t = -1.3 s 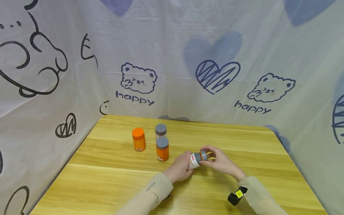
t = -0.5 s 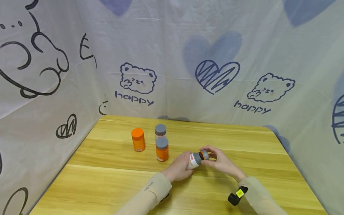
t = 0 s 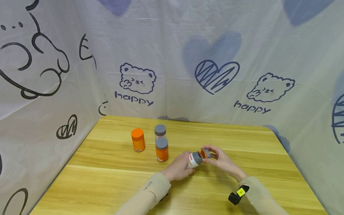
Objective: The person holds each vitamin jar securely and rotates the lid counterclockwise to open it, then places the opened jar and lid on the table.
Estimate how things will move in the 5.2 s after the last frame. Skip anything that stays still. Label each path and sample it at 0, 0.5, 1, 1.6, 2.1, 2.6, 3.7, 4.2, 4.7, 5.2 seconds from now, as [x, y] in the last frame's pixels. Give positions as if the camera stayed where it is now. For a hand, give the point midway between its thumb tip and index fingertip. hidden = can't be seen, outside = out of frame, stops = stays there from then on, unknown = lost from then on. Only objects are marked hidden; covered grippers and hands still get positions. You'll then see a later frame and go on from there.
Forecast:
white-labelled vitamin jar: [193, 161] [196, 158] [197, 155] [199, 151] [201, 148] [206, 145] [217, 144] stops
grey lid with orange and white inside: [206, 153] [208, 152] [211, 151] [216, 149] [220, 150] [224, 151] [233, 150] stops
left hand: [192, 160] [193, 156] [195, 154] [197, 150] [200, 147] [205, 144] [215, 142] [216, 143] [212, 146] [212, 147]
right hand: [199, 152] [203, 150] [207, 147] [211, 144] [213, 146] [217, 147] [226, 147] stops

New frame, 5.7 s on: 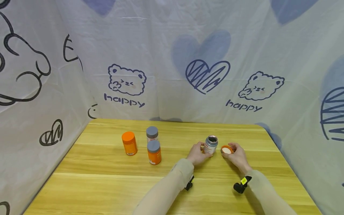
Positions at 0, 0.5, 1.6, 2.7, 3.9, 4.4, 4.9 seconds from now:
left hand: [206, 148] [206, 148] [195, 134] [157, 138] [155, 151] [157, 152] [159, 154]
right hand: [221, 147] [222, 147] [219, 134] [182, 147] [177, 149] stops

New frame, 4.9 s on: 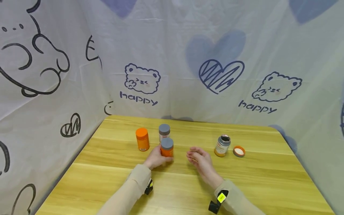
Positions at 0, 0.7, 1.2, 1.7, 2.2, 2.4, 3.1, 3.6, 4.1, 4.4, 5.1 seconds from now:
orange vitamin jar: [167, 152] [172, 154] [175, 155] [177, 159] [179, 163] [180, 164] [182, 166] [181, 165] stops
grey lid of the orange jar: [167, 143] [175, 145] [181, 148] [186, 154] [189, 158] [190, 157] [190, 158] [189, 157] [188, 157] [187, 157] [185, 157]
left hand: [170, 151] [174, 153] [176, 155] [177, 160] [178, 163] [179, 163] [181, 165] stops
right hand: [188, 149] [189, 149] [188, 148] [187, 147] [182, 151] [183, 152] [185, 154] [184, 154] stops

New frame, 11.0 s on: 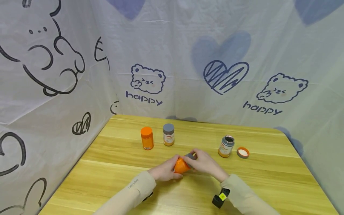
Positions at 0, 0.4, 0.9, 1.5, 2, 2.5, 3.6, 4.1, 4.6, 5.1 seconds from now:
orange vitamin jar: [182, 165] [182, 165] [181, 165] [182, 165] [182, 165] [181, 165] [181, 165] [181, 165] [186, 158] [186, 157]
left hand: [182, 166] [182, 165] [182, 165] [182, 166] [182, 165] [182, 166] [182, 166] [182, 165] [186, 157] [185, 153]
right hand: [184, 154] [184, 155] [184, 156] [184, 156] [184, 158] [184, 160] [182, 160] [181, 157] [189, 143] [191, 143]

